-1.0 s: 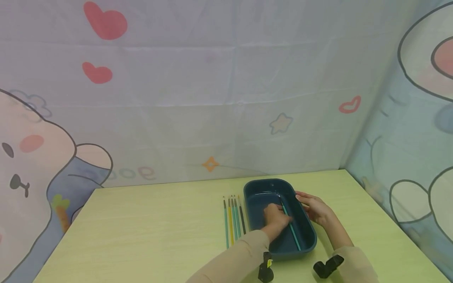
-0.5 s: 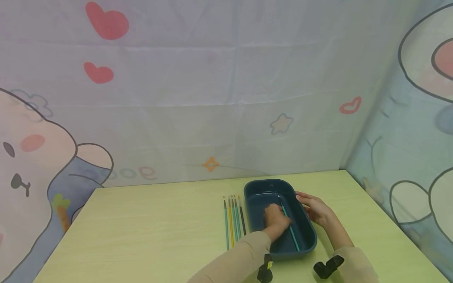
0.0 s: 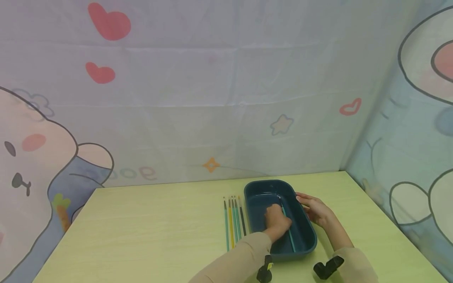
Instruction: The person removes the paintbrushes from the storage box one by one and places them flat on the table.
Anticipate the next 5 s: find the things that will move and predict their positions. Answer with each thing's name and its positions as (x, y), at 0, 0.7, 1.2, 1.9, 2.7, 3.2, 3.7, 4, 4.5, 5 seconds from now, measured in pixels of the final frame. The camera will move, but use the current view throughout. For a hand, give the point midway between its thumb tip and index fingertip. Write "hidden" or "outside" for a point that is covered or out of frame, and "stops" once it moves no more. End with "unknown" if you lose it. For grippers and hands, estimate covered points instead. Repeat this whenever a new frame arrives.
teal paintbrush: (288, 226) (287, 225) (286, 223) (281, 218) (276, 218) (269, 219) (261, 221) (258, 222) (254, 223) (246, 223)
left hand: (282, 214) (283, 215) (281, 208) (275, 201) (270, 200) (263, 202) (255, 204) (252, 205) (248, 206) (240, 207)

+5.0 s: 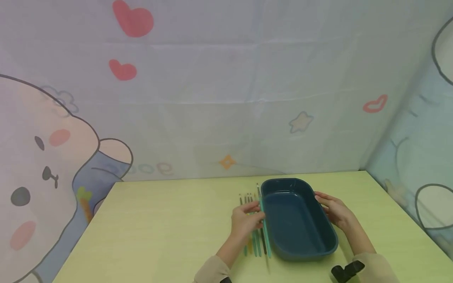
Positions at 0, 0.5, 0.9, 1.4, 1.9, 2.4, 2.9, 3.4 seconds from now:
teal paintbrush: (264, 221) (254, 223) (249, 224) (245, 225) (242, 227) (240, 227) stops
left hand: (258, 205) (249, 207) (242, 208) (239, 210) (237, 211) stops

